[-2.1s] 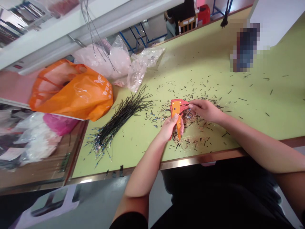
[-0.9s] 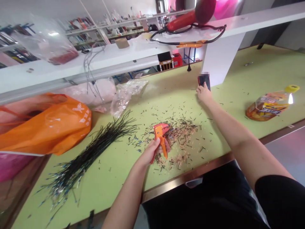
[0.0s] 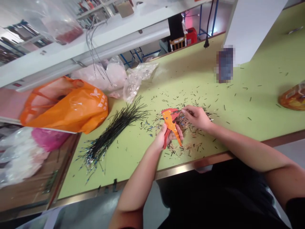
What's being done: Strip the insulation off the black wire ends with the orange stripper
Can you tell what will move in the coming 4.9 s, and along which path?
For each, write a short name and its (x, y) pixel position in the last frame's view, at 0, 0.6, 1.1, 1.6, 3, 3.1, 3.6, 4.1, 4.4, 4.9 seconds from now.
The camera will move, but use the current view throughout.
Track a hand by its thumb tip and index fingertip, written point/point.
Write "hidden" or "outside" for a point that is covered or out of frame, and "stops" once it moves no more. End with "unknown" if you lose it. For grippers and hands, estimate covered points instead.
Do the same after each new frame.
short black wire: (179, 111) (179, 113) (178, 113) (178, 114) (178, 125) stops
left hand: (164, 123)/(178, 131) (168, 125)/(179, 130) (168, 124)/(177, 132) (174, 125)/(175, 135) (162, 120)/(179, 137) (163, 121)/(178, 138) (165, 125)/(176, 140) (164, 124)/(175, 139) (164, 124)/(176, 138) (162, 121)/(178, 137)
right hand: (182, 112)/(182, 115) (182, 114)/(183, 118) (181, 115)/(183, 119) (181, 113)/(184, 119) (177, 124)/(178, 128) (177, 124)/(178, 128) (176, 125)/(177, 128) (175, 125)/(175, 129) (176, 124)/(175, 128) (176, 123)/(178, 129)

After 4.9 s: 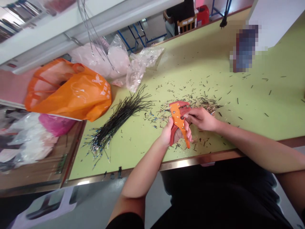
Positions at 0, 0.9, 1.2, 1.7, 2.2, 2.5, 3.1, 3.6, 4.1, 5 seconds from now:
short black wire: (184, 117) (183, 115) (184, 106) (187, 105) (187, 106) stops
left hand: (169, 113)/(185, 131) (170, 110)/(179, 129) (169, 107)/(183, 124) (171, 115)/(188, 124) (170, 115)/(187, 126) (172, 117)/(187, 125) (172, 117)/(185, 129) stops
right hand: (183, 116)/(185, 122) (183, 116)/(182, 120) (187, 110)/(189, 116) (190, 107)/(190, 105) (193, 108)/(192, 108) (191, 109)/(192, 109) (194, 109)/(191, 108) (198, 109)/(194, 110) (199, 111)/(195, 111) (193, 111)/(192, 112)

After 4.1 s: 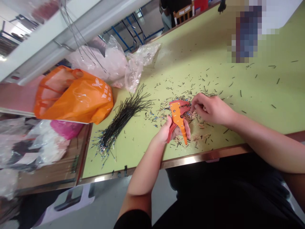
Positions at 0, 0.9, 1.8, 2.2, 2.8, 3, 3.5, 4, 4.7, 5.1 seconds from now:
short black wire: (188, 106) (186, 105) (187, 104) (186, 104) (187, 101) (187, 103) (185, 102) (186, 104) (186, 103) (186, 100)
left hand: (167, 116)/(185, 129) (166, 117)/(185, 127) (169, 117)/(186, 126) (174, 118)/(190, 124) (167, 115)/(186, 125) (168, 110)/(186, 123) (167, 107)/(185, 122) (172, 113)/(183, 129) (178, 114)/(181, 127) (171, 106)/(181, 125)
right hand: (198, 107)/(194, 108) (193, 108)/(191, 108) (192, 106)/(190, 106) (185, 104)/(189, 105) (193, 107)/(191, 106) (194, 104)/(192, 105) (186, 104)/(187, 100) (184, 104)/(192, 103) (189, 104)/(193, 110) (190, 100)/(192, 105)

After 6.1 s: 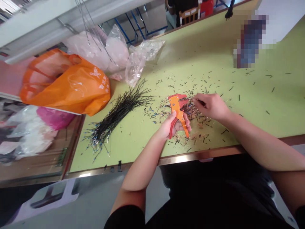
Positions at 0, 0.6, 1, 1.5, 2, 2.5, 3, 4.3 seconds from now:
orange wire stripper: (177, 111) (175, 112) (175, 110) (174, 111) (154, 105) (173, 112) (175, 114) (172, 110)
short black wire: (190, 98) (188, 99) (190, 95) (193, 94) (199, 88) (185, 105) (183, 111) (182, 106)
left hand: (175, 110)/(185, 120) (180, 111)/(181, 123) (173, 104)/(181, 121) (169, 110)/(180, 121) (149, 100)/(158, 113) (170, 114)/(179, 123) (172, 117)/(180, 125) (172, 109)/(177, 123)
right hand: (196, 101)/(195, 105) (195, 102)/(194, 106) (196, 97)/(196, 103) (197, 96)/(196, 102) (205, 88)/(203, 94) (189, 106)/(187, 110) (185, 110)/(184, 115) (185, 107)/(186, 113)

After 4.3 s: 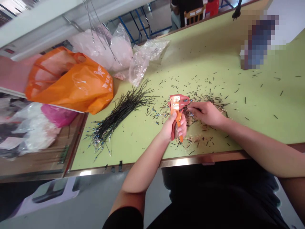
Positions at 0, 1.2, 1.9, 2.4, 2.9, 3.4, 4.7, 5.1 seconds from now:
orange wire stripper: (176, 112) (180, 113) (181, 114) (182, 113) (144, 106) (177, 112) (179, 113) (159, 108)
short black wire: (186, 107) (189, 102) (190, 103) (189, 100) (231, 69) (193, 97) (192, 100) (206, 88)
left hand: (176, 111)/(181, 124) (179, 113)/(191, 119) (189, 116)/(185, 126) (182, 111)/(188, 122) (144, 102)/(153, 108) (177, 115)/(186, 120) (183, 114)/(184, 126) (156, 102)/(165, 113)
right hand: (189, 109)/(190, 114) (195, 103)/(191, 107) (196, 104)/(195, 109) (200, 101)/(195, 106) (230, 73)/(224, 78) (201, 98)/(198, 101) (199, 100)/(194, 105) (212, 88)/(207, 90)

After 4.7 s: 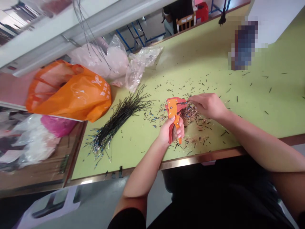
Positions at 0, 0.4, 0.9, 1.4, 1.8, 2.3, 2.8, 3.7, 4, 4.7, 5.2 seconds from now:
orange wire stripper: (173, 115) (155, 112) (171, 115) (174, 117) (174, 117) (173, 116) (166, 111) (175, 116) (174, 115) (167, 115) (167, 114)
short black wire: (186, 102) (198, 90) (180, 110) (181, 114) (181, 114) (180, 112) (189, 96) (183, 103) (181, 103) hidden hidden
left hand: (178, 116)/(180, 127) (152, 106)/(161, 116) (165, 112)/(178, 124) (170, 113)/(180, 129) (164, 110)/(178, 130) (164, 107)/(176, 127) (169, 111)/(173, 115) (170, 111)/(186, 118) (170, 111)/(183, 123) (161, 106)/(173, 122) (163, 106)/(174, 121)
right hand: (193, 102)/(189, 107) (204, 89)/(200, 92) (186, 109)/(181, 112) (183, 114)/(179, 117) (182, 113)/(178, 116) (182, 113)/(178, 115) (194, 96)/(188, 98) (188, 104)/(185, 106) (188, 104)/(183, 106) (215, 75)/(213, 67) (217, 72)/(219, 64)

